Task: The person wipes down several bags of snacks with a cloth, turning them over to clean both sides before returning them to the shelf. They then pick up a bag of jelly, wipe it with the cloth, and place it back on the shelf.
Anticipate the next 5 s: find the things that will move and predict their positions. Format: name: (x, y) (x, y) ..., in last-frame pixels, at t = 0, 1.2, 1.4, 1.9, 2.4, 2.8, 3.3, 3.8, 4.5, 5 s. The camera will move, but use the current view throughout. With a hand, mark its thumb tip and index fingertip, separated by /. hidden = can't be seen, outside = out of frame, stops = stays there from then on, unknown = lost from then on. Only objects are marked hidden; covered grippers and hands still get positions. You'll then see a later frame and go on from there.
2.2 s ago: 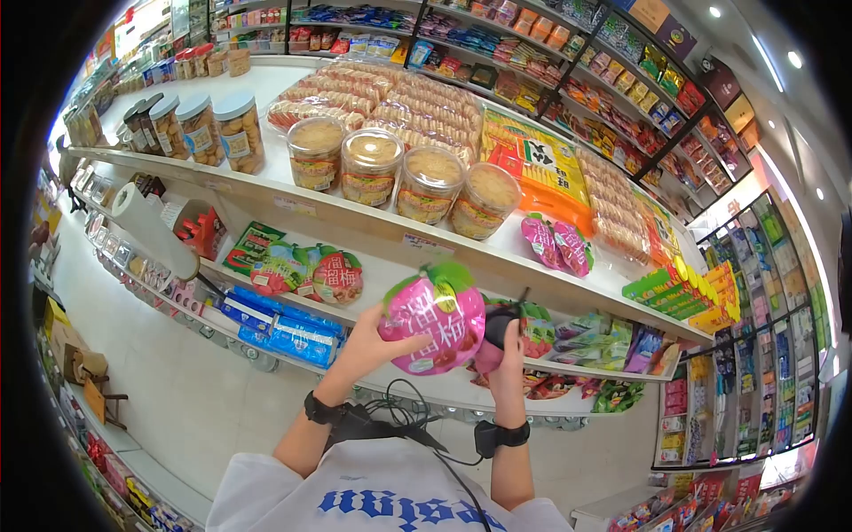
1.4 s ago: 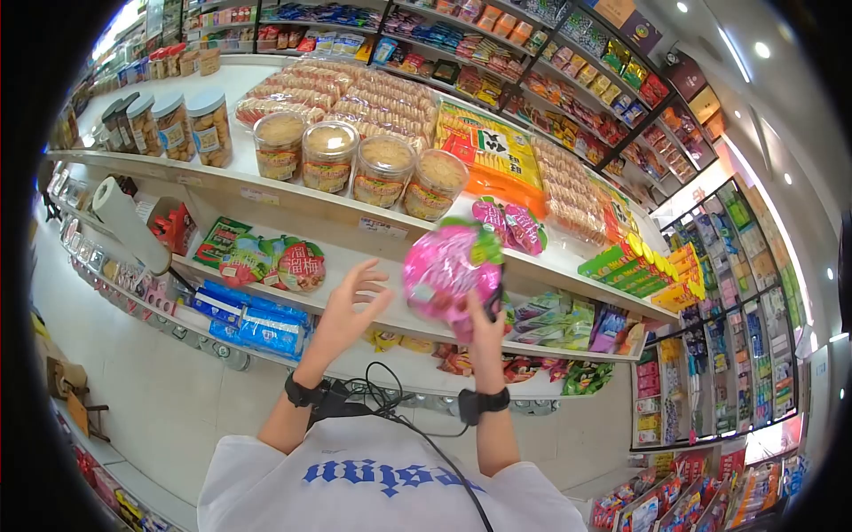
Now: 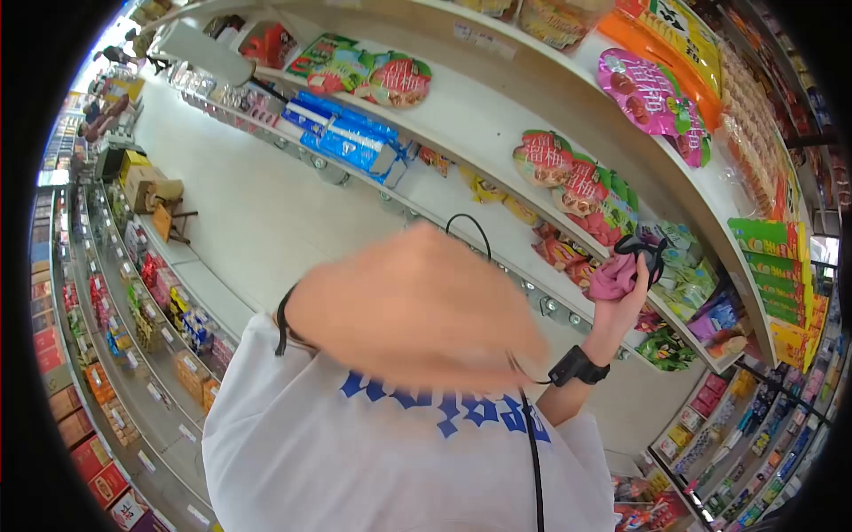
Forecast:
pink and black cloth: (623, 270) (496, 252) (490, 250) (409, 144) (378, 128) (304, 73) (422, 172) (482, 273) (505, 297) (486, 311)
red plum snack bag: (399, 81) (400, 80) (391, 76) (353, 77) (367, 84) (322, 107) (366, 130) (427, 194) (434, 240) (419, 245)
left hand: (505, 362)/(521, 358) (394, 85)/(377, 79) (393, 80)/(385, 71) (323, 88)/(346, 63) (315, 107)/(327, 56) (310, 67)/(358, 76) (356, 108)/(387, 109) (413, 153)/(436, 166) (439, 207)/(453, 211) (414, 242)/(437, 221)
right hand: (644, 259)/(636, 249) (512, 246)/(522, 240) (506, 243)/(521, 235) (428, 136)/(434, 127) (364, 107)/(392, 102) (290, 95)/(312, 52) (435, 148)/(436, 141) (509, 262)/(495, 248) (489, 273)/(500, 272) (474, 274)/(497, 280)

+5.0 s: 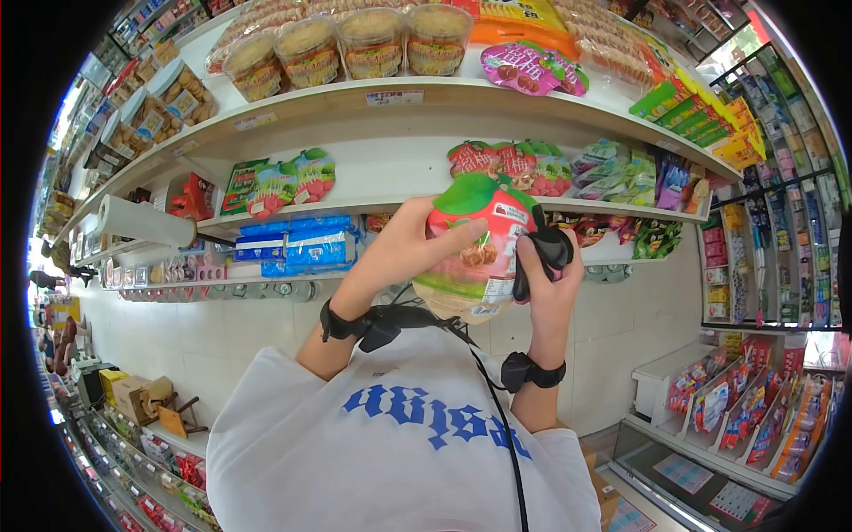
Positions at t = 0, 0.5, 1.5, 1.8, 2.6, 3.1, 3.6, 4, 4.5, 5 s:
pink and black cloth: (545, 257) (555, 261) (544, 269) (555, 273) (557, 256) (527, 228) (490, 254) (438, 242) (390, 242) (531, 192)
red plum snack bag: (475, 247) (483, 246) (480, 214) (489, 222) (534, 196) (502, 221) (444, 189) (397, 181) (359, 185) (516, 153)
left hand: (488, 233)/(482, 220) (477, 279)/(480, 216) (474, 231)/(465, 189) (481, 250)/(478, 198) (520, 219)/(494, 152) (511, 207)/(515, 194) (394, 167)/(413, 162) (331, 183)/(355, 167) (310, 175)/(332, 167) (353, 177)/(369, 166)
right hand: (524, 239)/(536, 236) (547, 247)/(550, 236) (536, 257)/(534, 239) (541, 262)/(542, 248) (522, 242)/(553, 210) (537, 218)/(545, 191) (478, 231)/(475, 226) (420, 212)/(416, 216) (376, 225)/(376, 231) (543, 158)/(539, 161)

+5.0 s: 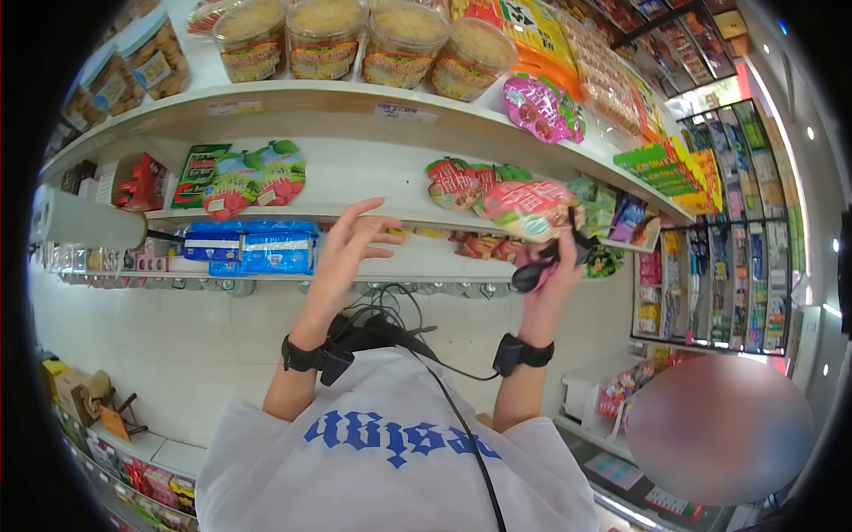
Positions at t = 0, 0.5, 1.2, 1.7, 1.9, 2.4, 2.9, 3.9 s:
pink and black cloth: (549, 259) (585, 179) (563, 256) (506, 296) (499, 298) (461, 216) (349, 193) (482, 225)
red plum snack bag: (532, 210) (589, 135) stops
green and blue plum snack bag: (232, 185) (232, 185) (232, 185) (236, 179) (234, 177) (255, 188) (350, 154) (408, 215)
left hand: (374, 219)/(386, 203) (304, 250)/(304, 231) (251, 199)/(251, 192) (255, 193)/(227, 174) (252, 193)/(230, 172) (219, 209)/(224, 192) (322, 249)/(324, 187) (364, 233)/(376, 168)
right hand: (568, 232)/(559, 230) (603, 162)/(596, 164) (586, 242)/(566, 235) (531, 279)/(512, 271) (525, 281)/(506, 271) (479, 203)/(475, 189) (340, 234)/(350, 158) (463, 223)/(451, 207)

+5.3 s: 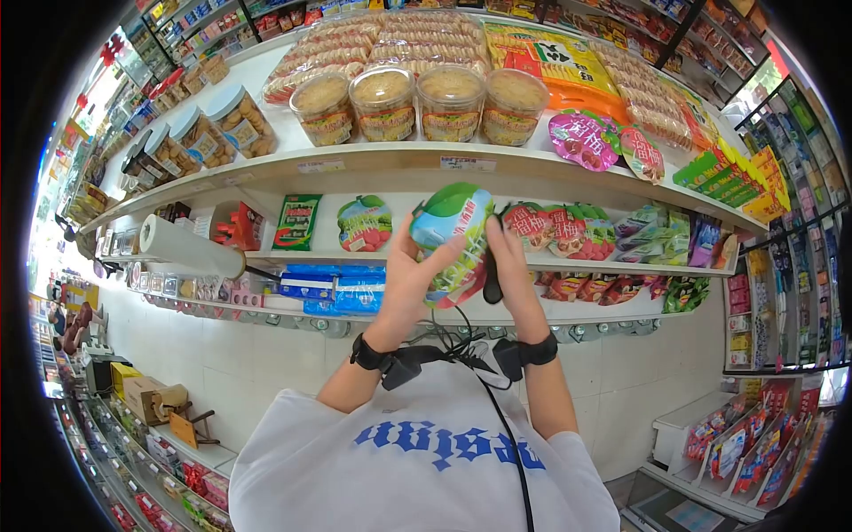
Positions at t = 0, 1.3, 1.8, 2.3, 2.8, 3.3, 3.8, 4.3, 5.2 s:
pink and black cloth: (494, 269) (507, 294) (506, 250) (534, 279) (636, 173) (599, 255) (606, 319) (591, 323) (502, 281)
green and blue plum snack bag: (451, 243) (466, 216) (498, 229) (476, 265) (631, 126) (598, 119) stops
green and blue plum snack bag: (363, 223) (363, 223) (363, 223) (363, 223) (363, 223) (363, 223) (360, 221) (372, 221) (440, 275)
left hand: (458, 239)/(442, 208) (422, 209)/(435, 204) (452, 222)/(480, 242) (433, 222)/(455, 237) (387, 265)/(423, 277) (335, 231)/(352, 237) (388, 230)/(355, 214) (368, 233)/(367, 217) (408, 270)/(423, 264)
right hand: (490, 226)/(475, 229) (509, 259)/(502, 259) (473, 273)/(474, 237) (520, 280)/(514, 270) (656, 150)/(652, 146) (620, 234)/(610, 230) (624, 300)/(611, 299) (612, 311)/(600, 304) (474, 270)/(478, 265)

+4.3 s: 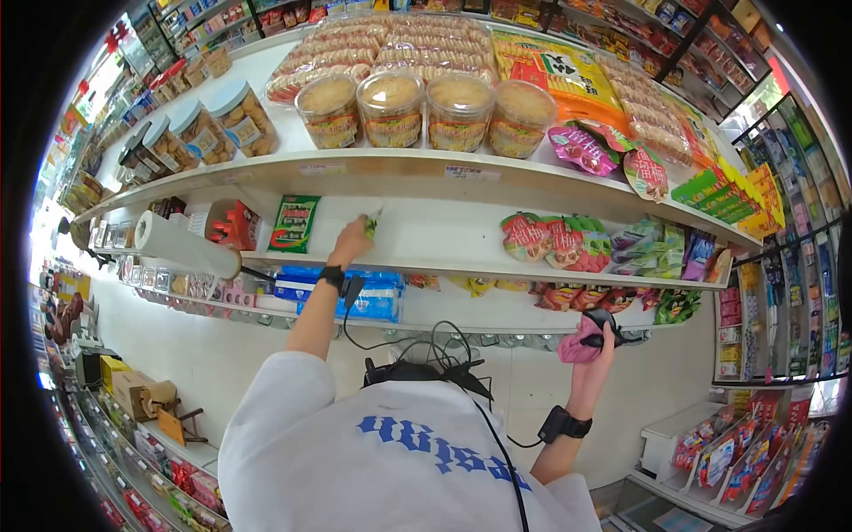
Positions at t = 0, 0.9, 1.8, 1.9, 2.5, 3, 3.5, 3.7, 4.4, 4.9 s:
pink and black cloth: (588, 336) (506, 296) (493, 267) (472, 266) (514, 283) (458, 262) (506, 262) (515, 271) (451, 280) (507, 285)
green and blue plum snack bag: (371, 226) (443, 287) (458, 297) (461, 288) (472, 248) (432, 259) (433, 261) (446, 260) (436, 237) (451, 242)
left hand: (367, 238)/(366, 222) (412, 282)/(427, 275) (459, 290)/(465, 271) (443, 297)/(453, 282) (444, 262)/(416, 220) (416, 242)/(436, 233) (411, 247)/(417, 232) (425, 248)/(425, 237) (418, 229)/(438, 223) (425, 237)/(424, 224)
right hand: (609, 325)/(597, 318) (479, 284)/(481, 278) (459, 272)/(466, 240) (436, 288)/(434, 260) (487, 260)/(493, 244) (437, 286)/(438, 244) (476, 268)/(475, 249) (479, 267)/(490, 249) (447, 311)/(434, 267) (489, 273)/(491, 254)

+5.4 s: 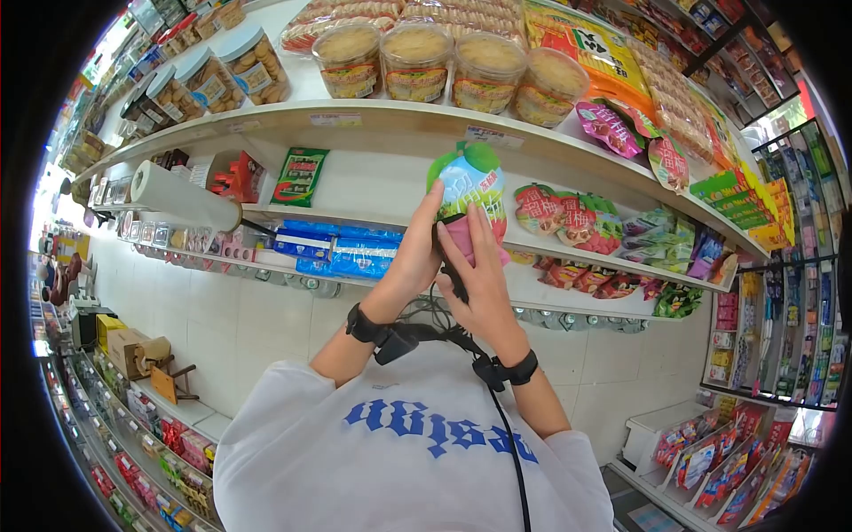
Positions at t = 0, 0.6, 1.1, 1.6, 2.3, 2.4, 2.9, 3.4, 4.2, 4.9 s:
pink and black cloth: (465, 243) (480, 224) (518, 256) (486, 258) (452, 285) (453, 287) (461, 292) (461, 292) (525, 295) (669, 222)
green and blue plum snack bag: (469, 199) (469, 238) (444, 237) (419, 234) (337, 184) (326, 184) (322, 179) (327, 179) (344, 180) (344, 180)
left hand: (433, 182)/(466, 182) (454, 214)/(467, 230) (408, 195)/(428, 210) (382, 221)/(405, 234) (330, 191)/(327, 186) (321, 190)/(319, 185) (306, 191)/(307, 185) (344, 212)/(341, 196) (422, 201)/(417, 203) (521, 240)/(513, 243)
right hand: (447, 280)/(440, 228) (468, 229)/(475, 193) (498, 248)/(502, 235) (469, 240)/(470, 234) (460, 265)/(461, 260) (462, 267)/(463, 262) (468, 272)/(471, 267) (468, 274)/(466, 272) (535, 281)/(530, 277) (691, 202)/(678, 203)

